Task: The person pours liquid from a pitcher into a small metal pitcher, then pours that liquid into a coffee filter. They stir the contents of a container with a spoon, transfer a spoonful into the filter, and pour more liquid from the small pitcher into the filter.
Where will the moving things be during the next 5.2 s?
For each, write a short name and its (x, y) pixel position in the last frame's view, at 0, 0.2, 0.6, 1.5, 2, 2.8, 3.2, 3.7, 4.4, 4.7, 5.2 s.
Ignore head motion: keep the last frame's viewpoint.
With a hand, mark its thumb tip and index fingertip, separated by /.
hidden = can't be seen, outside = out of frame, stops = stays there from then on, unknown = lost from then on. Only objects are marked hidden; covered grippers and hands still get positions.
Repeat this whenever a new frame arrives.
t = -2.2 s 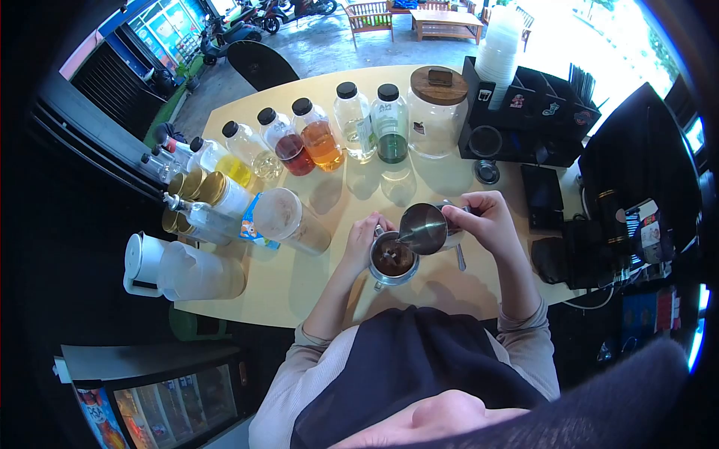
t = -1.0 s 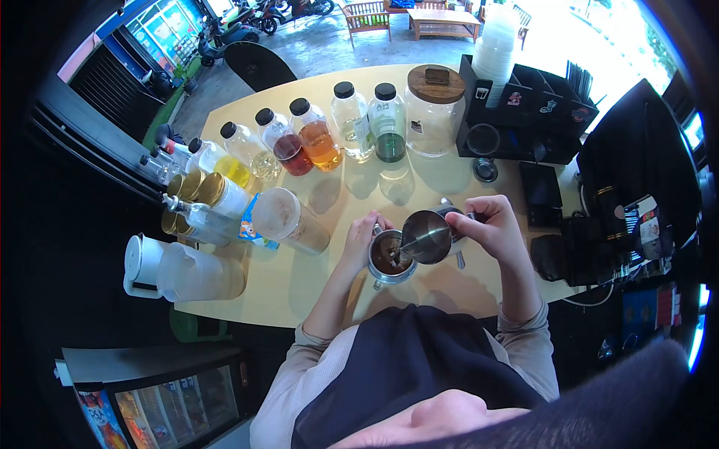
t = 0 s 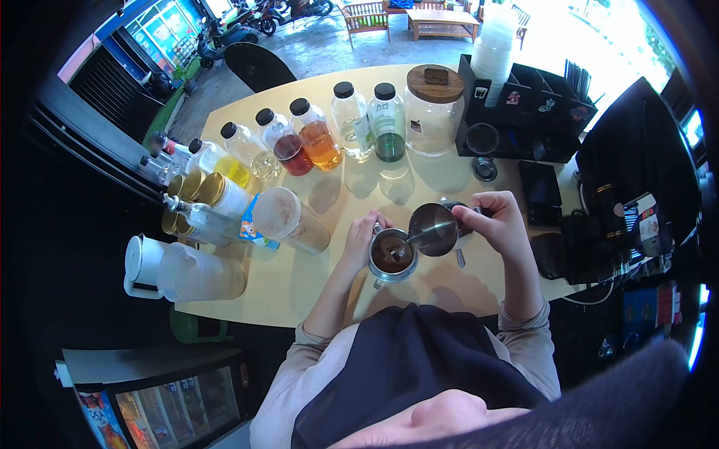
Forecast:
right hand: (456, 208)/(461, 222) (456, 211)/(461, 224) (442, 210)/(461, 226) (454, 209)/(460, 223) (446, 213)/(461, 227) (438, 200)/(456, 218) (450, 201)/(464, 220) (456, 210)/(463, 224) (439, 205)/(457, 222) (445, 206)/(464, 223) (444, 212)/(461, 228)

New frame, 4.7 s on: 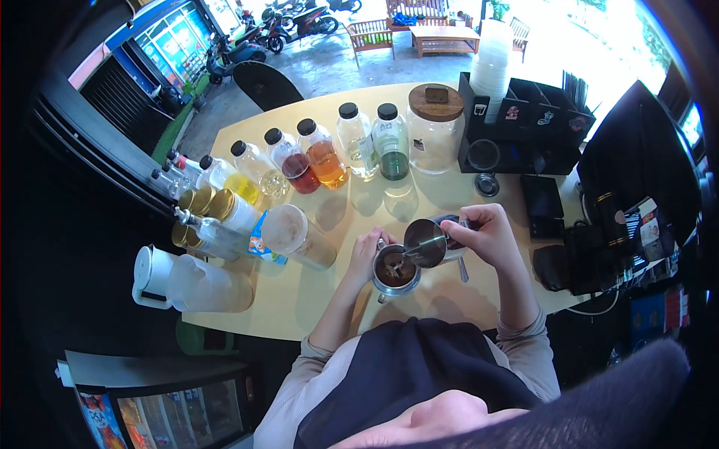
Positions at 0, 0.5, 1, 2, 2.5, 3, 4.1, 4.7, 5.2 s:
right hand: (444, 222)/(464, 237) (443, 228)/(461, 242) (433, 223)/(452, 238) (439, 228)/(458, 240) (437, 220)/(457, 232) (452, 224)/(463, 238) (429, 223)/(455, 230) (441, 217)/(463, 226) (440, 217)/(463, 226)

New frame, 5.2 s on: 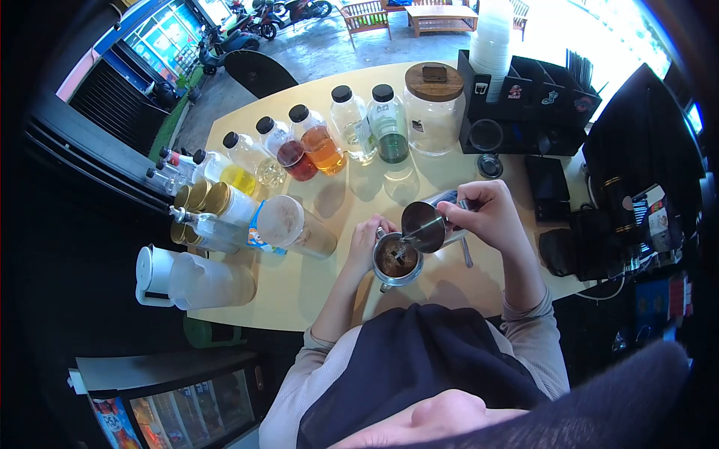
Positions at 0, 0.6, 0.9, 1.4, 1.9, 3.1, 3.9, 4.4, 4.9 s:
left hand: (375, 211)/(386, 232) (373, 210)/(388, 232) (369, 259)/(389, 222) (416, 278)/(388, 233) (415, 271)/(379, 232) stops
right hand: (441, 205)/(466, 213) (435, 207)/(459, 215) (444, 205)/(462, 220) (447, 211)/(461, 228) (438, 216)/(453, 230) (447, 214)/(458, 223) (430, 216)/(454, 220) (434, 208)/(454, 215) (441, 214)/(463, 221)

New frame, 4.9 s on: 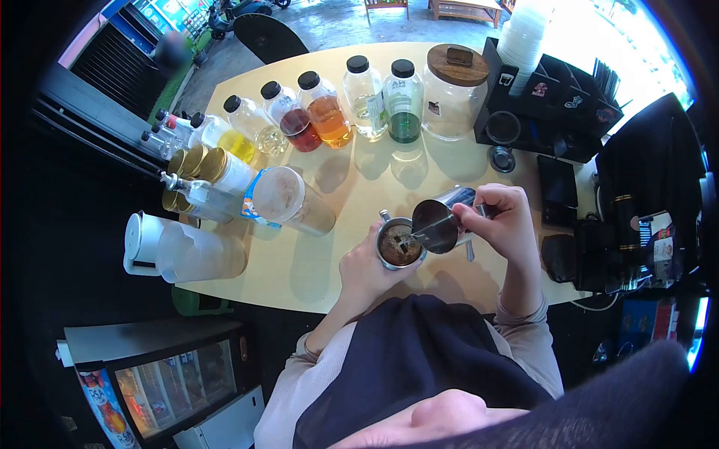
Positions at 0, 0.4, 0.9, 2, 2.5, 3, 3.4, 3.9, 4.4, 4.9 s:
small stainless steel pitcher: (442, 223) (438, 225) (428, 216) (433, 229) (427, 224) (427, 218) (429, 218) (443, 199) (449, 217) (444, 222)
right hand: (456, 206)/(478, 216) (452, 208)/(477, 215) (439, 200)/(464, 208) (446, 215)/(476, 218) (439, 210)/(470, 213) (438, 204)/(466, 209) (442, 201)/(470, 210) (466, 186)/(468, 201) (467, 218)/(464, 227) (476, 223)/(477, 226)

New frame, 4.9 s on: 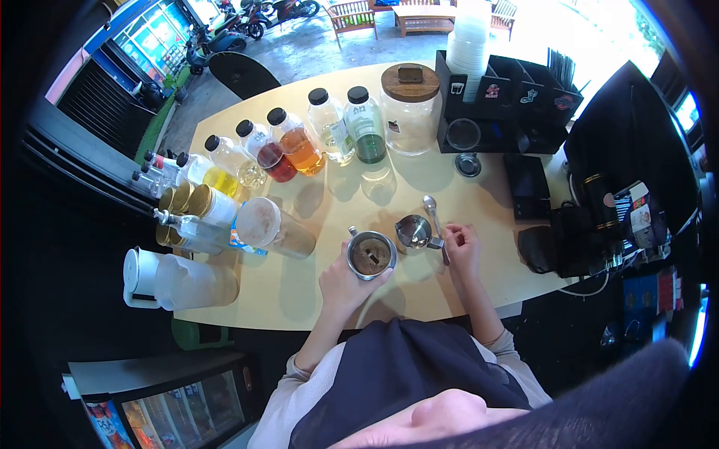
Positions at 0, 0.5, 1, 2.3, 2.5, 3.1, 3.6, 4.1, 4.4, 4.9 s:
long metal spoon: (438, 229) (456, 217) (402, 252) (401, 257) (393, 261) (397, 252) (380, 239) (376, 249) (389, 241) (392, 262)
right hand: (446, 228)/(448, 231) (459, 226)/(462, 225) (423, 258)/(420, 251) (387, 256)/(395, 248) (389, 265)/(394, 256) (389, 257)/(392, 248) (373, 234)/(377, 231) (363, 250)/(372, 243) (379, 245)/(385, 240) (379, 260)/(386, 256)

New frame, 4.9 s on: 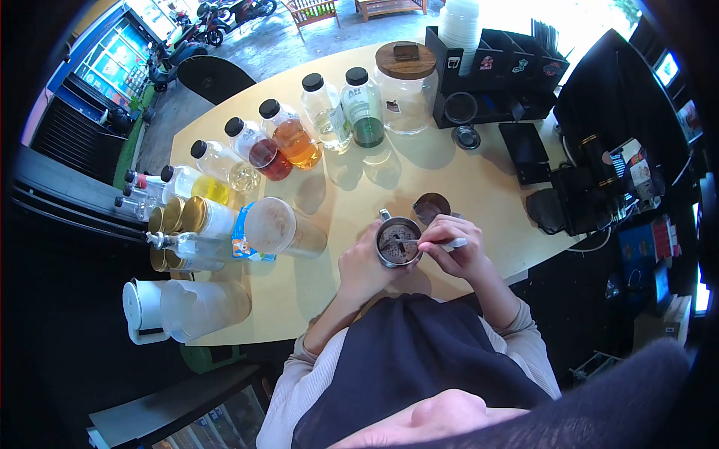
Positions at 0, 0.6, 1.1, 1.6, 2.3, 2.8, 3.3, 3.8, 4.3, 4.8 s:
long metal spoon: (433, 244) (435, 253) (434, 234) (432, 240) (423, 251) (410, 266) (429, 235) (426, 231) (429, 246) (497, 239)
right hand: (417, 243)/(424, 238) (415, 257)/(420, 245) (424, 238)/(430, 230) (425, 241)/(429, 236) (414, 248)/(418, 238) (396, 266)/(405, 257) (417, 239)/(416, 239) (422, 227)/(420, 229) (415, 249)/(423, 241) (513, 245)/(499, 228)

